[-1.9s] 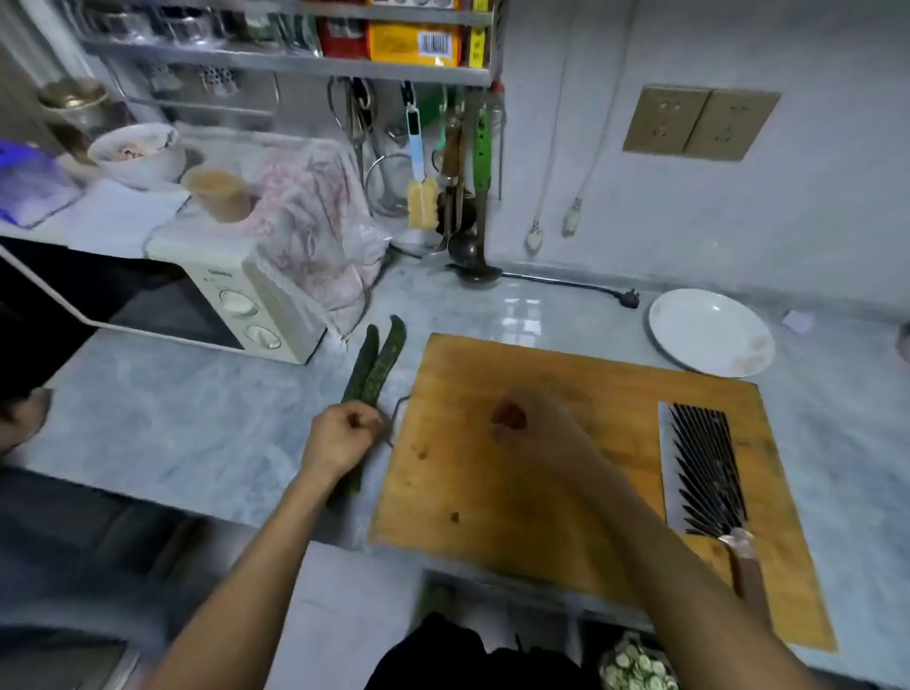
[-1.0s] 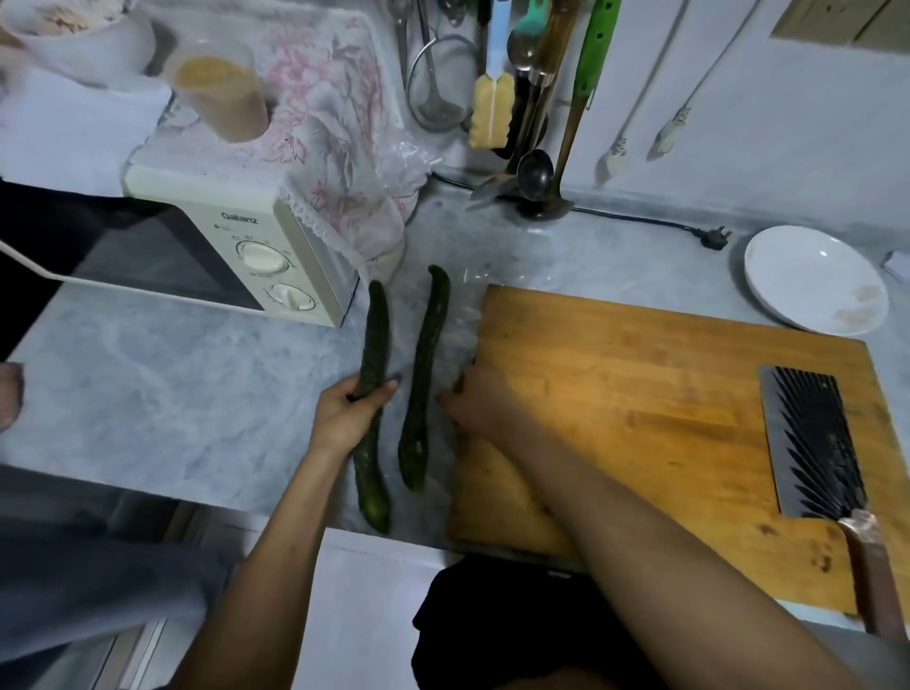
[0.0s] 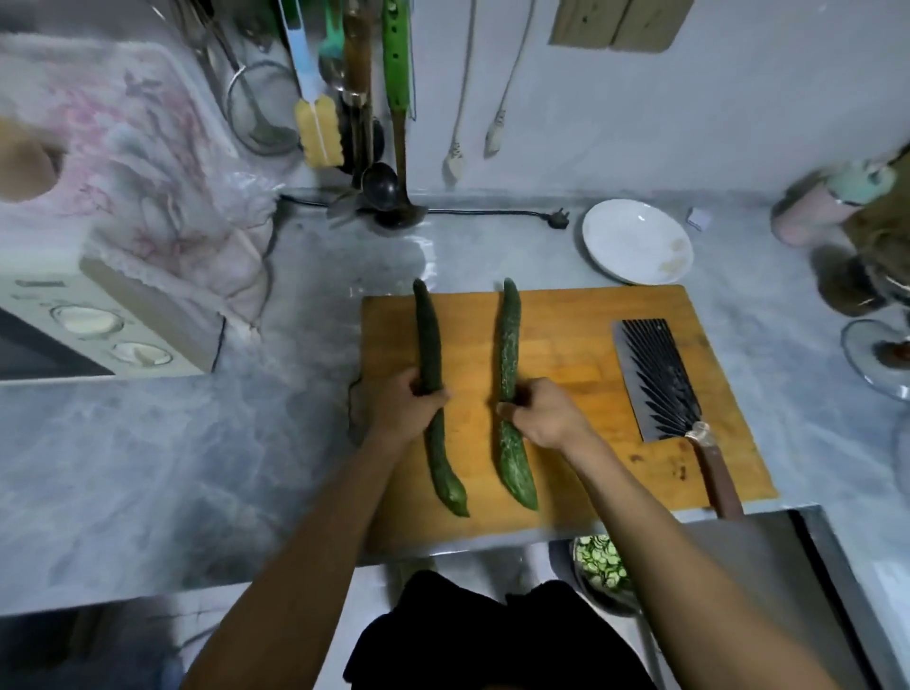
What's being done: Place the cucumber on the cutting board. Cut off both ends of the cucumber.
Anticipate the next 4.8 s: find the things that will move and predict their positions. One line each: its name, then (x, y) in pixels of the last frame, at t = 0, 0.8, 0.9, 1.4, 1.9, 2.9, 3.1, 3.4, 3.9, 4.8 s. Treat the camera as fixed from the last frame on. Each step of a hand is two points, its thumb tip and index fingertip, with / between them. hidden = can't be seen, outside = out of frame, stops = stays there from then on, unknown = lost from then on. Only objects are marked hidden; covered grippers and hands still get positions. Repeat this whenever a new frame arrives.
long ridged green cucumber: (508, 394) (496, 400) (496, 400) (506, 404) (576, 394) (559, 507) (568, 515) (562, 507) (570, 502) (580, 498)
cleaver with black striped blade: (668, 398) (662, 399) (658, 395) (648, 385) (637, 388) (633, 372) (614, 380) (620, 384) (599, 388) (583, 381)
left hand: (449, 387)/(438, 376) (582, 450)/(586, 443) (592, 452)/(597, 445) (509, 466)/(481, 430) (578, 459)/(592, 413) (597, 448)/(573, 409) (599, 457)/(598, 422) (597, 436)/(588, 405) (601, 427)/(583, 405) (597, 428)/(587, 402)
right hand: (495, 402)/(499, 400) (693, 449)/(704, 436) (693, 458)/(716, 436) (694, 440)/(694, 441) (694, 439)/(694, 438) (702, 424)/(706, 422) (683, 428)/(681, 423) (689, 410)/(715, 455) (685, 412)/(717, 457) (665, 402)/(677, 448)

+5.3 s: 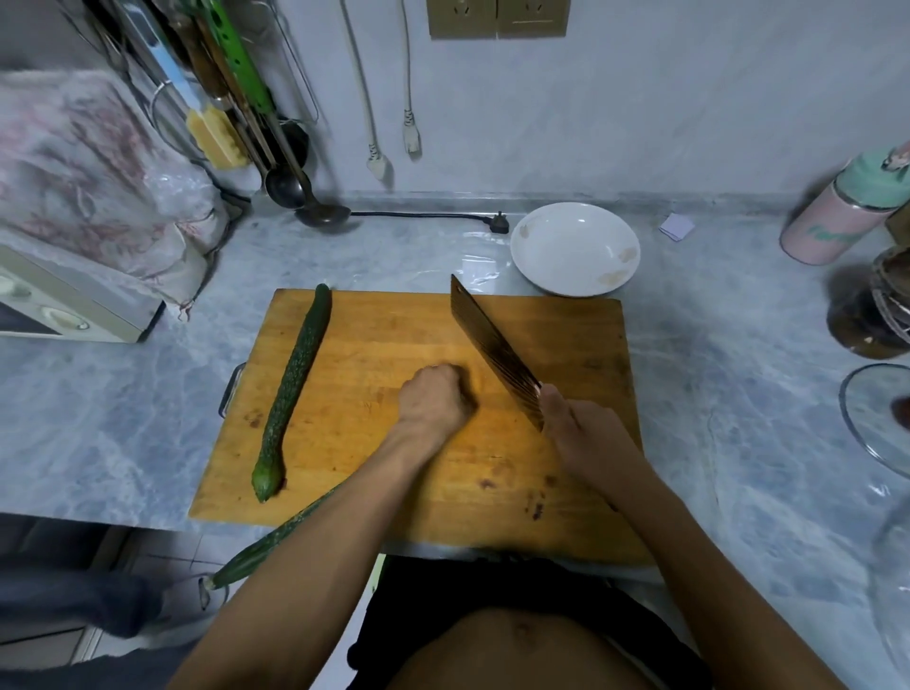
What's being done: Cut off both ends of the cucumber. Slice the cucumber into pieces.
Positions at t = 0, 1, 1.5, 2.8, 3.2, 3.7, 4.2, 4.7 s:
long ridged green cucumber: (320, 505) (320, 505) (332, 502) (346, 496) stops
cleaver with black striped blade: (505, 363) (419, 335) (477, 398) (462, 407) (453, 407) (452, 411) (445, 407) (434, 396)
left hand: (464, 396)/(462, 391) (293, 328)/(295, 319) (448, 439)/(438, 411) (453, 437)/(446, 413) stops
right hand: (542, 382)/(552, 442) (452, 345)/(475, 400) (515, 419)/(536, 476) (508, 436)/(527, 495) (496, 436)/(502, 488) (499, 453)/(516, 503) (492, 444)/(509, 493) (475, 427)/(483, 474)

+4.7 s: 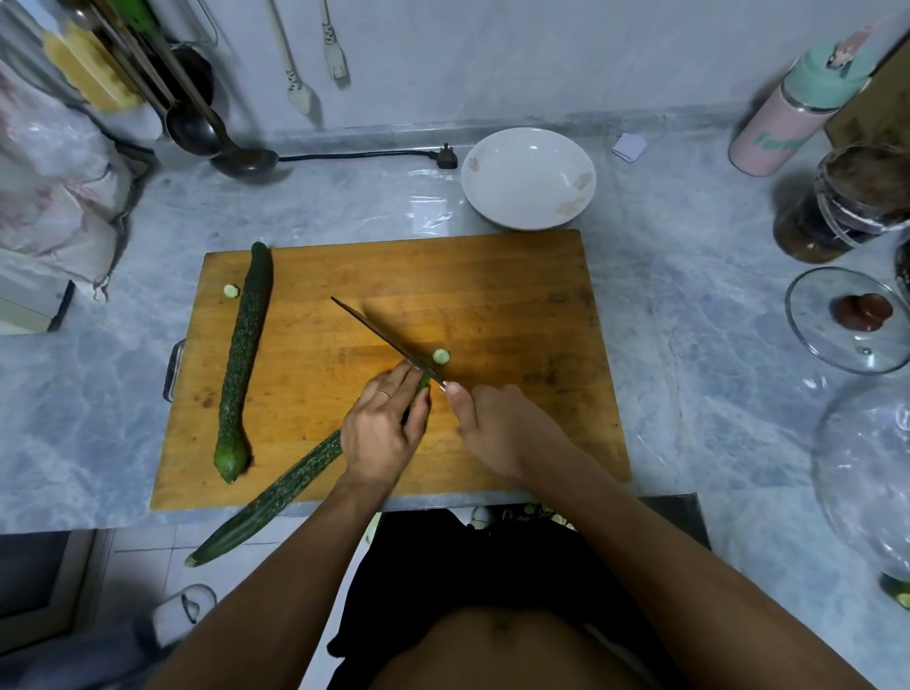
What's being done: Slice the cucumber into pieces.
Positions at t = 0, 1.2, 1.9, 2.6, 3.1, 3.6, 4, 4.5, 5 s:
cleaver with black striped blade: (401, 350) (412, 361) (414, 345) (409, 365) (401, 353) (404, 368) (399, 362) (403, 351) (404, 371)
right hand: (447, 376)/(460, 422) (464, 393)/(489, 440) (462, 364)/(480, 424) (469, 389)/(484, 426) (453, 374)/(473, 426) (464, 397)/(494, 437) (451, 385)/(482, 431) (453, 364)/(477, 419) (462, 397)/(491, 437)

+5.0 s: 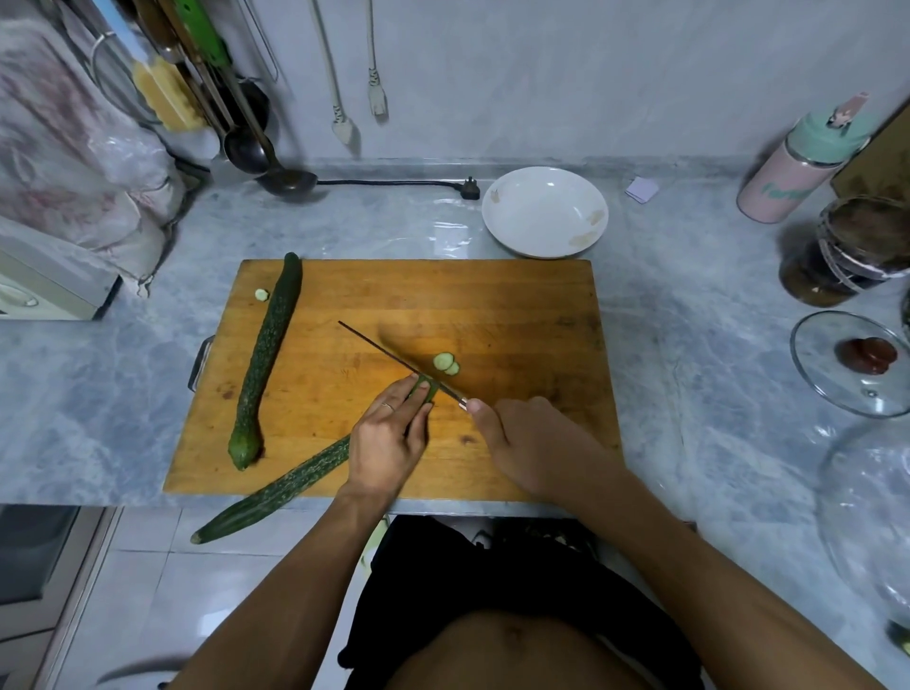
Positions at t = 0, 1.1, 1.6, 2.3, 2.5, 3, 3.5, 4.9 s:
cleaver with black striped blade: (415, 370) (419, 356) (411, 374) (397, 368) (395, 366) (412, 369) (404, 378) (404, 380)
right hand: (467, 397)/(492, 441) (468, 362)/(490, 422) (463, 399)/(490, 442) (445, 388)/(468, 435) (444, 386)/(467, 428) (465, 391)/(494, 444) (461, 403)/(485, 443) (460, 402)/(484, 441)

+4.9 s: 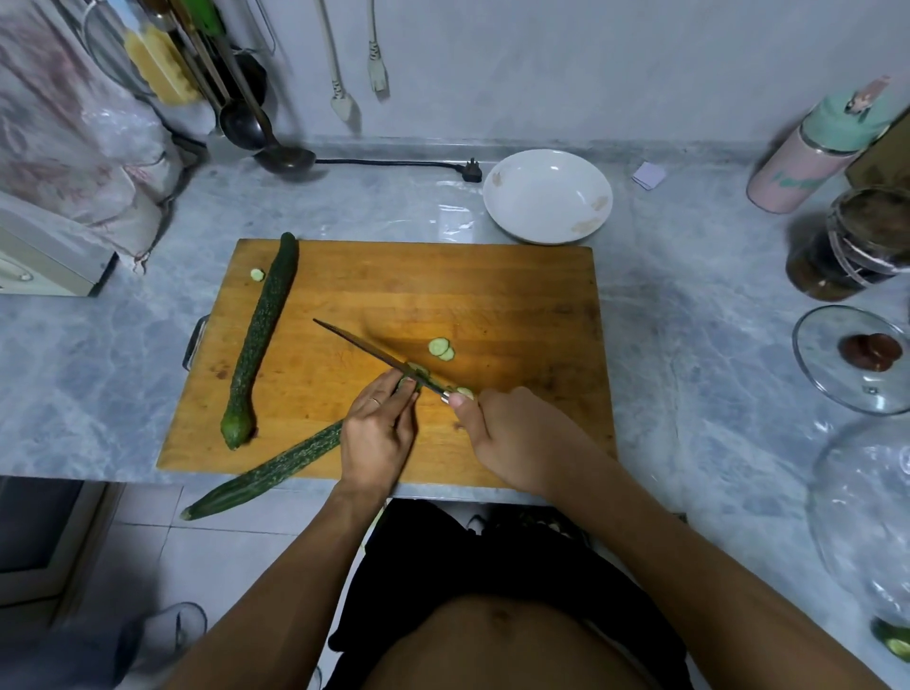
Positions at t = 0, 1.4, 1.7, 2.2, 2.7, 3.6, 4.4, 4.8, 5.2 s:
long ridged green cucumber: (304, 452) (298, 450) (349, 461) stops
cleaver with black striped blade: (394, 364) (410, 349) (418, 319) (436, 390) (447, 389) (479, 352) (526, 341) (521, 327) (516, 320)
bunch of round cucumber slices: (441, 349) (441, 349) (441, 349) (467, 368) (492, 358) (473, 358) (473, 358) (485, 349) (492, 342)
left hand: (406, 396)/(411, 384) (398, 397)/(407, 379) (381, 348)/(386, 337) (427, 363)/(453, 354) (475, 354)/(484, 349) (420, 328)/(451, 320) (402, 363)/(386, 338) (463, 343)/(464, 315) (479, 355)/(472, 316)
right hand: (449, 387)/(474, 427) (446, 361)/(462, 424) (469, 354)/(498, 393) (475, 418)/(503, 412) (487, 422)/(519, 419) (535, 394)/(553, 425) (565, 384)/(566, 430) (559, 368)/(560, 415) (554, 365)/(557, 413)

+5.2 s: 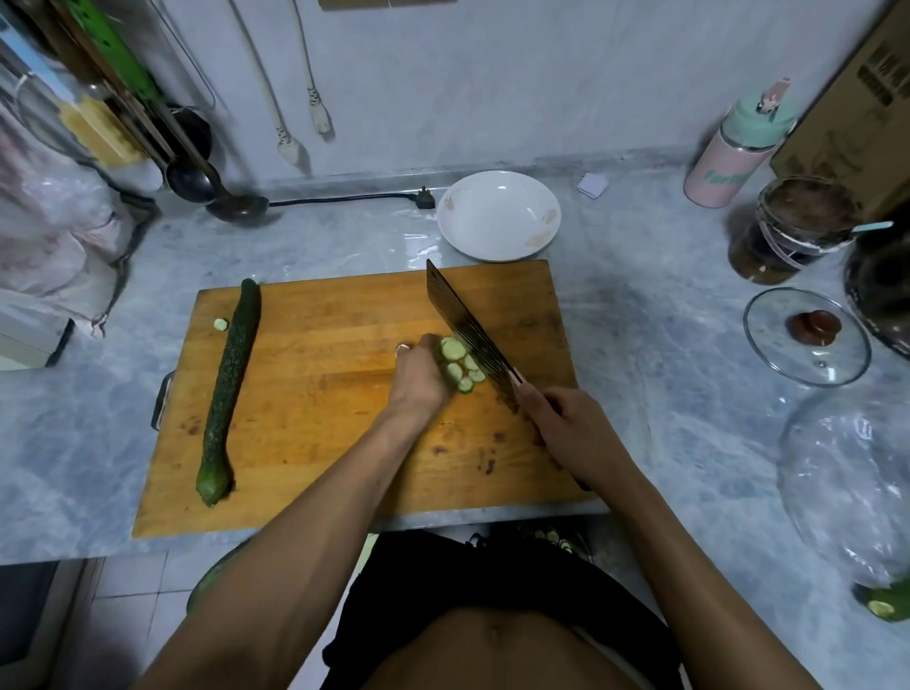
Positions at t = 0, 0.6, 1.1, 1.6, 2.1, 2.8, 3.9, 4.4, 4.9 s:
long ridged green cucumber: (210, 576) (294, 527) (300, 519) (293, 514) (292, 513) (292, 511) stops
cleaver with black striped blade: (478, 341) (411, 384) (401, 385) (369, 397) (371, 391) (375, 388) (363, 382) (365, 397) (357, 383)
left hand: (450, 377)/(439, 339) (397, 457)/(394, 433) (392, 428)/(389, 409) (388, 420)/(385, 405) stops
right hand: (519, 381)/(530, 427) (459, 421)/(491, 460) (446, 405)/(471, 463) (420, 429)/(459, 488) (419, 419)/(452, 482) (427, 416)/(444, 467) (406, 410)/(441, 469) (418, 425)/(459, 484) (401, 403)/(441, 456)

